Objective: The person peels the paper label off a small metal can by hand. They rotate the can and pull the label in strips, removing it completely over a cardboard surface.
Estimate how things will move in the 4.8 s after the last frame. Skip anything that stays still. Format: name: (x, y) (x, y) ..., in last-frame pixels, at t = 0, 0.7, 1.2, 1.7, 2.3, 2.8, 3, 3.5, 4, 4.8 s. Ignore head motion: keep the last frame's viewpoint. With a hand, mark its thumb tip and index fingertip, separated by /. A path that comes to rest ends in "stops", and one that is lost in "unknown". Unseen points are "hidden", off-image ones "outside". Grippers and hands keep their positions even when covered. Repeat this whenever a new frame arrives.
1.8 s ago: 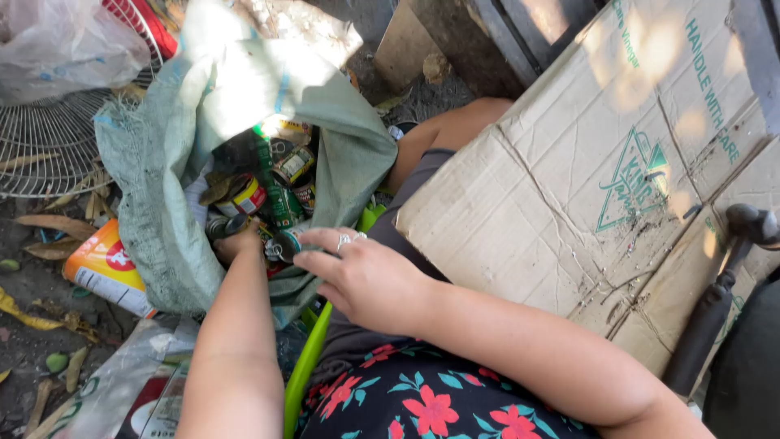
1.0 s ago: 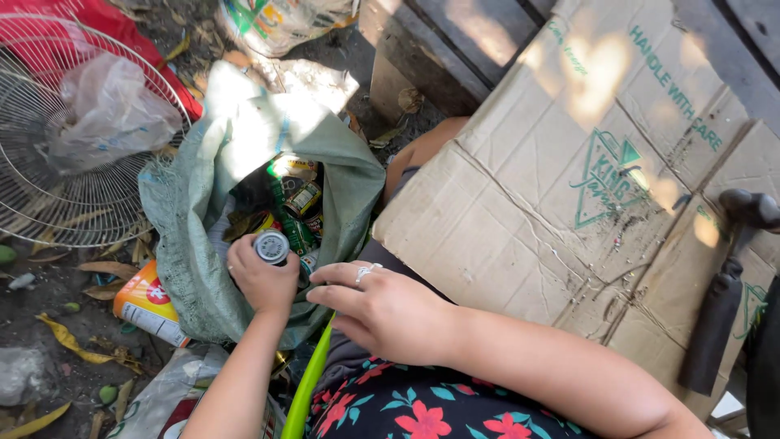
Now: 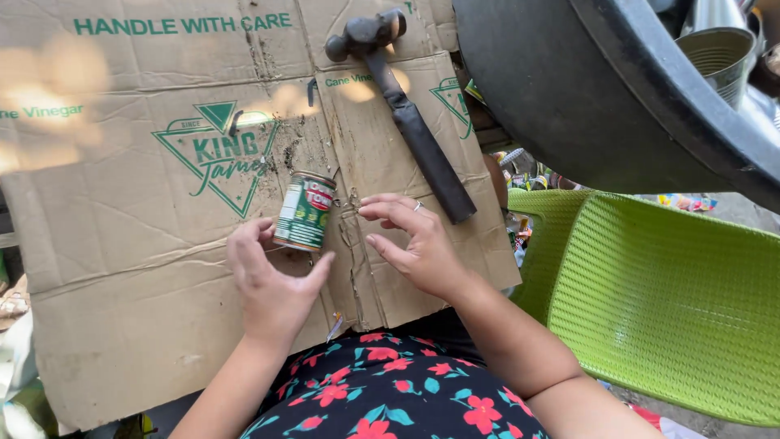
small metal can with green label: (305, 212) (337, 219) (386, 207) (402, 205) (401, 199) (396, 200) (395, 202) (393, 204) (396, 193) (392, 196)
left hand: (333, 255)/(268, 221) (347, 236)/(317, 201) (369, 223)/(372, 187) (383, 223)/(390, 181) (376, 225)/(383, 171) (392, 246)/(387, 184) (389, 248)/(385, 187) (392, 250)/(385, 179) (393, 239)/(387, 175) (394, 241)/(386, 183)
right hand: (368, 234)/(360, 212) (376, 232)/(375, 203) (413, 238)/(414, 220) (425, 242)/(432, 226) (423, 237)/(441, 214) (418, 218)/(429, 205) (420, 218)/(429, 205) (421, 215)/(426, 215) (403, 222)/(423, 204) (416, 216)/(420, 216)

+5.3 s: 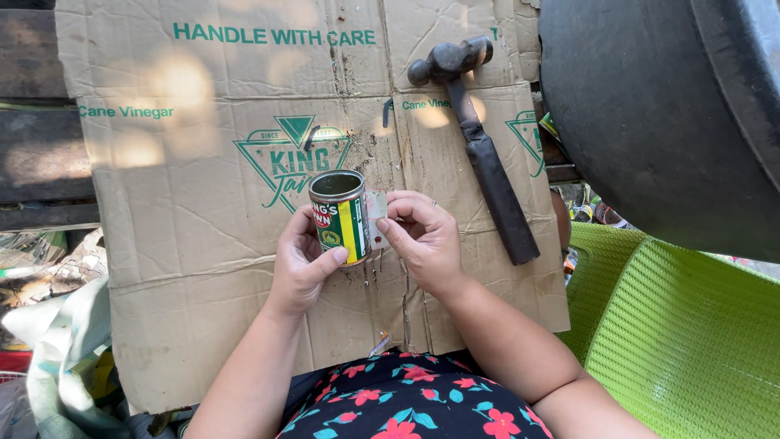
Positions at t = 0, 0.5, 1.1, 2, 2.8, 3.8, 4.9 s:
small metal can with green label: (340, 218) (338, 213) (358, 212) (351, 212) (340, 201) (345, 205) (330, 203)
torn piece of paper label: (377, 219) (372, 215) (392, 209) (393, 214) (381, 202) (394, 213) (401, 207)
left hand: (348, 251)/(332, 211) (356, 247)/(327, 201) (380, 253)/(337, 200) (371, 245)/(334, 198) (359, 239)/(316, 178) (371, 247)/(319, 176) (336, 232)/(297, 170)
right hand: (380, 219)/(386, 222) (363, 232)/(377, 217) (381, 214)/(391, 214) (388, 209)/(397, 212) (378, 221)/(387, 227) (374, 216)/(383, 209) (403, 209)/(409, 211)

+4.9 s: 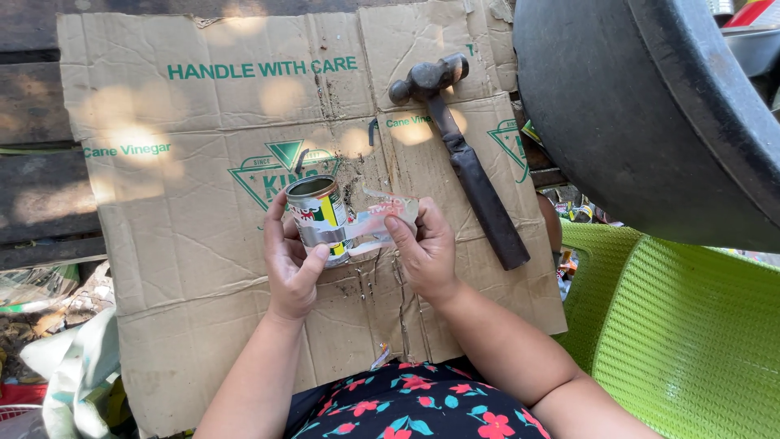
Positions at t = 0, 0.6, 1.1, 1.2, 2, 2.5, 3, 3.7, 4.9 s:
small metal can with green label: (318, 221) (298, 224) (308, 219) (311, 219) (308, 219) (311, 225) (341, 230) (341, 232) (332, 209)
torn piece of paper label: (384, 219) (396, 203) (357, 234) (356, 235) (367, 225) (413, 182) (424, 181) stops
left hand: (325, 248)/(285, 191) (281, 249)/(262, 184) (312, 247)/(267, 194) (320, 248)/(269, 193) (305, 243)/(269, 186) (309, 253)/(274, 197) (356, 267)/(316, 203) (347, 266)/(326, 205) (346, 254)/(295, 190)
right hand: (387, 221)/(394, 222) (407, 200)/(412, 205) (364, 244)/(375, 204) (356, 262)/(372, 206) (372, 222)/(389, 209) (421, 178)/(434, 150) (363, 237)/(365, 215) (353, 245)/(369, 210) (354, 242)/(354, 231)

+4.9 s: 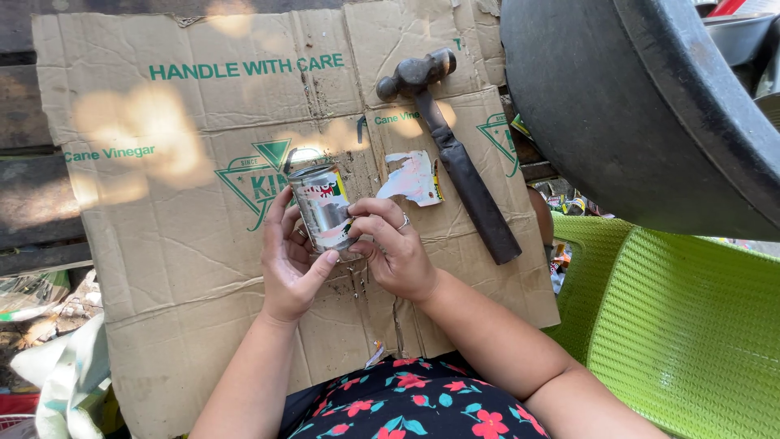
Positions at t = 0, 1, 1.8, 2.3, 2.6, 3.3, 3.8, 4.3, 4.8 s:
small metal can with green label: (324, 209) (327, 212) (333, 216) (333, 218) (343, 220) (344, 224) (311, 224) (318, 216) (320, 219)
left hand: (339, 253)/(286, 189) (351, 259)/(286, 187) (360, 265)/(301, 194) (360, 264)/(301, 194) (357, 264)/(311, 201) (358, 267)/(302, 196) (316, 247)/(271, 196) (333, 241)/(280, 192) (336, 242)/(284, 193)
right hand: (347, 241)/(347, 230) (347, 245)/(357, 219) (354, 246)/(363, 222) (356, 238)/(362, 225) (367, 234)/(383, 194) (370, 240)/(377, 183) (358, 244)/(351, 214) (349, 243)/(352, 226) (353, 243)/(353, 232)

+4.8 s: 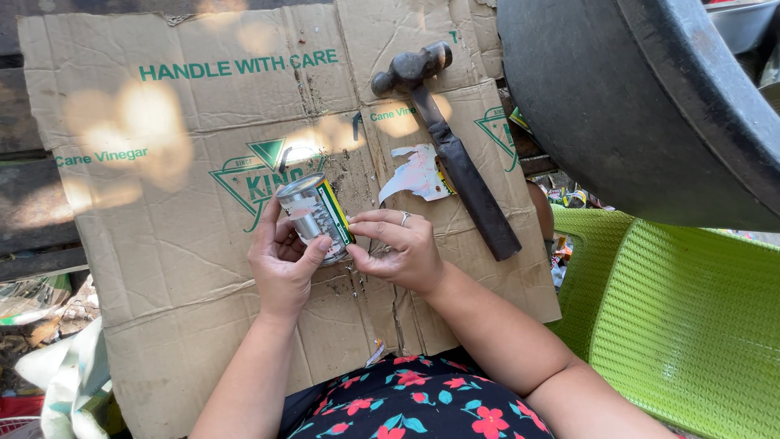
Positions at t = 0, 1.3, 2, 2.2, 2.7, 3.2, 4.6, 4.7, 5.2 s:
small metal can with green label: (316, 218) (315, 216) (309, 216) (310, 218) (305, 218) (300, 220) (342, 221) (337, 220) (329, 223)
left hand: (332, 241)/(279, 193) (333, 233)/(278, 189) (336, 248)/(273, 191) (334, 246)/(278, 191) (315, 248)/(270, 183) (306, 250)/(266, 182) (322, 246)/(314, 216) (297, 241)/(306, 214) (334, 254)/(301, 196)
right hand: (348, 243)/(348, 232) (353, 231)/(352, 238) (345, 236)/(346, 238) (350, 232)/(350, 232) (359, 220)/(361, 220) (416, 172)/(422, 171) (366, 221)/(353, 209) (364, 224)/(348, 216) (353, 236)/(359, 202)

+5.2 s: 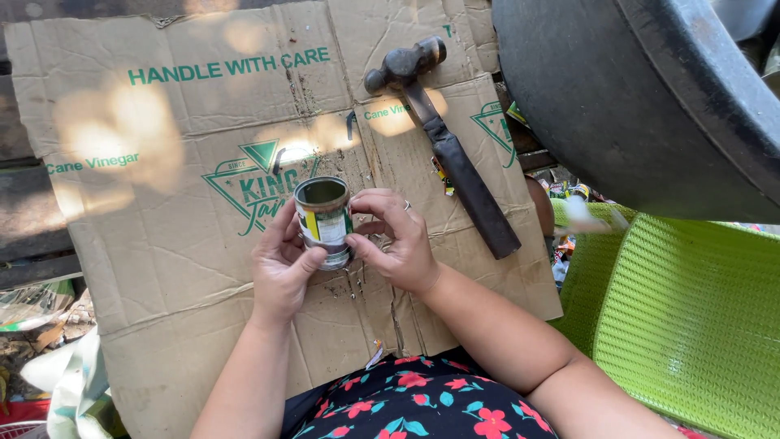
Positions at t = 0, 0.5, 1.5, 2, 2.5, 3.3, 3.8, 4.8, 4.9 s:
left hand: (330, 254)/(296, 197) (345, 258)/(305, 196) (360, 264)/(305, 202) (354, 262)/(304, 205) (353, 255)/(298, 198) (351, 256)/(302, 203) (347, 259)/(298, 204) (358, 258)/(295, 202) (361, 260)/(296, 201)
right hand: (347, 235)/(353, 202) (345, 235)/(353, 215) (359, 226)/(357, 225) (355, 231)/(353, 230) (353, 231)/(348, 228) (356, 228)/(356, 237) (362, 230)/(356, 238) (353, 228)/(352, 230) (354, 228)/(352, 228)

